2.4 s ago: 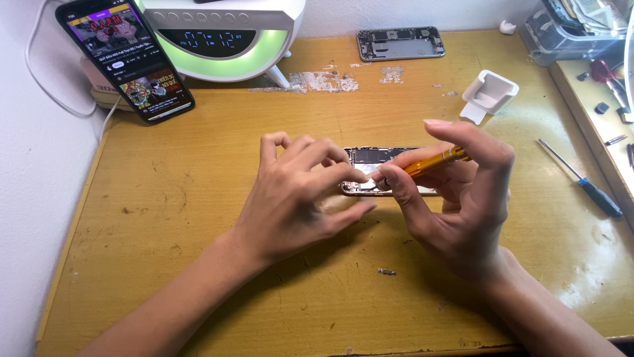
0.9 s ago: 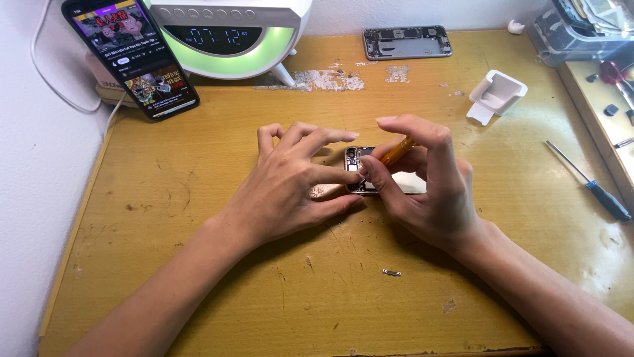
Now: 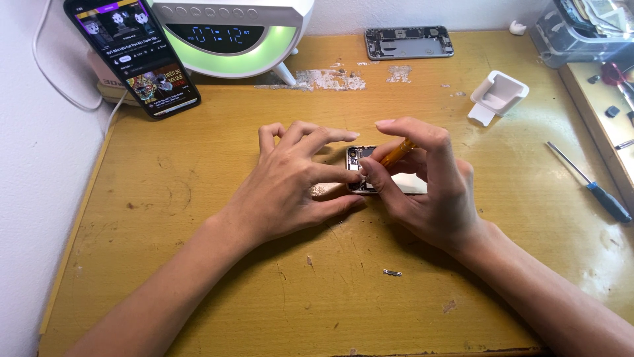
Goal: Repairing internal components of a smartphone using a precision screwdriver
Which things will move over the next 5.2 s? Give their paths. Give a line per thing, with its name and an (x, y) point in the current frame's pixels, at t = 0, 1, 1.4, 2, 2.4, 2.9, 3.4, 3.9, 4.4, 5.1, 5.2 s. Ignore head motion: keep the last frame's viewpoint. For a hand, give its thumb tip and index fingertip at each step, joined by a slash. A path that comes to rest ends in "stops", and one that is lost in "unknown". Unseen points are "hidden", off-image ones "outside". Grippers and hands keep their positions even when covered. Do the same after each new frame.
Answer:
gold precision screwdriver: (393, 155) (392, 157) (388, 159) (381, 154) (379, 156) (379, 155) (379, 152) (390, 139) (366, 156) (416, 124) (416, 124)
left hand: (362, 204)/(364, 183) (359, 200)/(361, 182) (359, 200)/(361, 180) (358, 199)/(360, 185) (358, 200)/(362, 186) (360, 198)/(360, 188) (359, 199)/(361, 184) (359, 202)/(352, 132) (352, 200)/(340, 130) (355, 202)/(364, 171) (355, 202)/(367, 177)
right hand: (367, 164)/(387, 128) (366, 165)/(386, 130) (361, 167)/(377, 134) (366, 160)/(365, 118) (377, 153)/(364, 118) (365, 157)/(358, 132) (368, 156)/(358, 124) (363, 153)/(397, 90) (354, 167)/(376, 156) (405, 122)/(436, 106) (406, 120)/(434, 102)

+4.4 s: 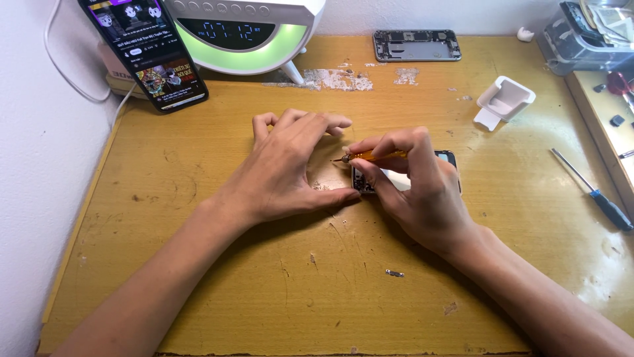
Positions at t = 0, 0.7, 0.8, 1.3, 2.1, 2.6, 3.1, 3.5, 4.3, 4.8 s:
gold precision screwdriver: (374, 156) (425, 126) (425, 126) (422, 126) (418, 134) (415, 137) (416, 138) (415, 139) (415, 140) (412, 150)
left hand: (358, 199)/(348, 129) (362, 201)/(371, 170) (361, 201)/(373, 177) (363, 200)/(372, 182) (358, 176)/(354, 157) (362, 179)/(357, 171) (360, 177)/(356, 172) (361, 178)/(356, 174) (362, 186)/(358, 170) (366, 198)/(361, 162)
right hand: (361, 166)/(385, 156) (414, 123)/(446, 108) (415, 122)/(443, 105) (412, 125)/(439, 107) (399, 135)/(428, 105) (397, 137)/(426, 107) (397, 137)/(427, 107) (393, 140)/(424, 109) (393, 142)/(425, 108) (388, 155)/(418, 116)

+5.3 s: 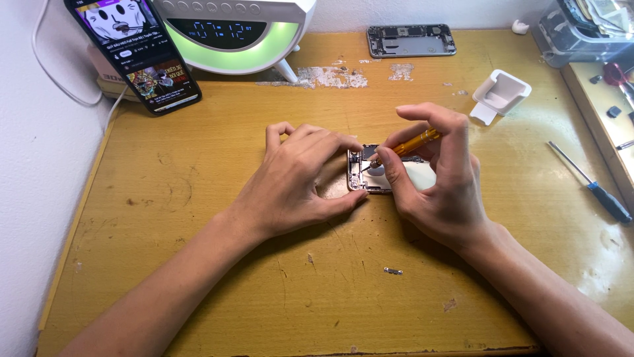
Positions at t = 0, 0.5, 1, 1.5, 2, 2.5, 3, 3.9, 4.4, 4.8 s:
gold precision screwdriver: (405, 148) (404, 149) (387, 143) (381, 143) (375, 140) (375, 142) (597, 41) (434, 106) (463, 106) (459, 119)
open rose-gold phone chassis: (400, 170) (400, 170) (400, 170) (400, 170) (400, 170) (400, 170) (398, 167) (389, 144) (383, 129) (386, 143)
white plastic phone stand: (500, 94) (500, 94) (500, 94) (500, 94) (500, 94) (500, 94) (500, 94) (402, 120) (386, 118) (386, 118)
left hand: (363, 199)/(357, 156) (362, 196)/(356, 157) (361, 196)/(353, 158) (360, 195)/(352, 153) (361, 196)/(353, 149) (361, 195)/(354, 149) (364, 195)/(354, 143) (341, 147)/(342, 137) (336, 140)/(334, 131) (345, 154)/(334, 149)
right hand: (383, 153)/(408, 114) (380, 153)/(405, 115) (356, 148)/(374, 121) (355, 154)/(357, 111) (367, 145)/(351, 94) (361, 149)/(342, 108) (514, 79)/(543, 41) (412, 156)/(393, 123) (428, 162)/(421, 133) (421, 136)/(406, 119)

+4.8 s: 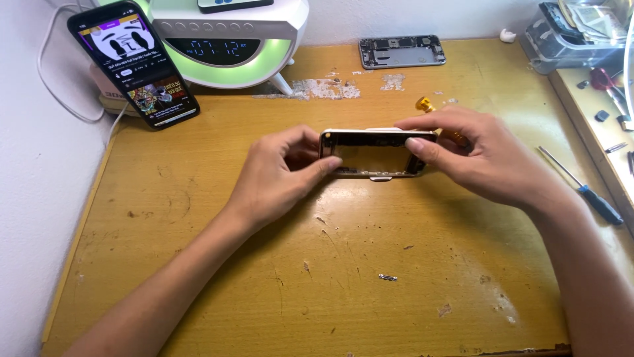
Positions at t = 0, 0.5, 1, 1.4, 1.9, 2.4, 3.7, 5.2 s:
gold precision screwdriver: (448, 129) (418, 130) (444, 116) (361, 179) (358, 180) (406, 143) (407, 144) (400, 153)
left hand: (339, 164)/(329, 160) (335, 168)/(324, 164) (338, 161)/(333, 145) (331, 151)/(326, 139) (319, 140)/(312, 119) (350, 180)/(338, 164) (362, 187)/(353, 188) (361, 189)/(350, 185)
right hand: (412, 146)/(397, 130) (404, 148)/(378, 132) (437, 118)/(436, 72) (346, 197)/(358, 131) (345, 200)/(350, 143) (385, 154)/(429, 89) (386, 152)/(428, 94) (377, 163)/(414, 109)

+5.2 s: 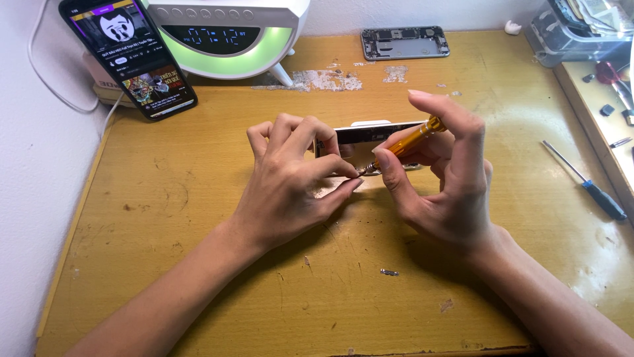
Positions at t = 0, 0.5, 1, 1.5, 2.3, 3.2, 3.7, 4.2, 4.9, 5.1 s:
gold precision screwdriver: (403, 145) (398, 140) (392, 139) (382, 135) (367, 130) (365, 131) (367, 130) (363, 130) (362, 173) (355, 175)
left hand: (362, 181)/(351, 178) (349, 169)/(337, 141) (337, 153)/(323, 132) (332, 151)/(328, 132) (332, 149)/(329, 135) (333, 149)/(330, 134) (332, 149)/(331, 134) (332, 149)/(331, 134) (332, 145)/(330, 131) (328, 144)/(328, 128)
right hand: (380, 154)/(418, 98) (380, 147)/(410, 97) (376, 148)/(402, 98) (368, 142)/(378, 93) (349, 120)/(347, 87) (358, 112)/(345, 79) (350, 119)/(348, 82) (352, 120)/(342, 79) (343, 180)/(350, 126) (339, 184)/(341, 134)

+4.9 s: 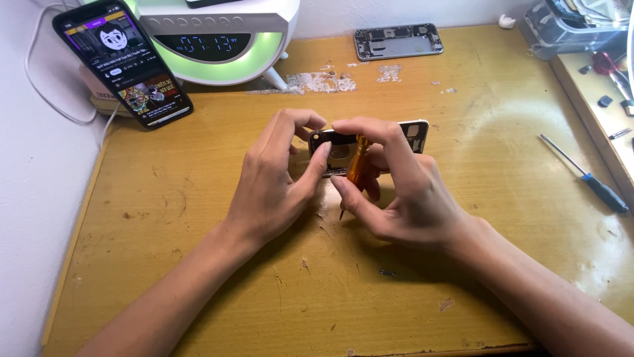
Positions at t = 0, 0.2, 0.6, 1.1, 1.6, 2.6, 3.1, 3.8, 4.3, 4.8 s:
gold precision screwdriver: (355, 174) (348, 176) (364, 157) (394, 131) (398, 131) (392, 143) (391, 143) (370, 138) (360, 138) (360, 139)
left hand: (325, 147)/(322, 133) (320, 146)/(320, 130) (326, 149)/(321, 136) (355, 184)/(343, 176) (353, 179)/(344, 178) (353, 179)/(344, 176) (353, 180)/(346, 174) (323, 153)/(310, 131) (322, 149)/(312, 137) (323, 149)/(313, 144)
right hand: (336, 181)/(341, 128) (333, 186)/(333, 136) (344, 168)/(358, 113) (372, 137)/(406, 81) (376, 136)/(408, 82) (364, 149)/(399, 102) (365, 147)/(397, 101) (348, 148)/(372, 101) (342, 152)/(361, 108) (341, 152)/(358, 108)

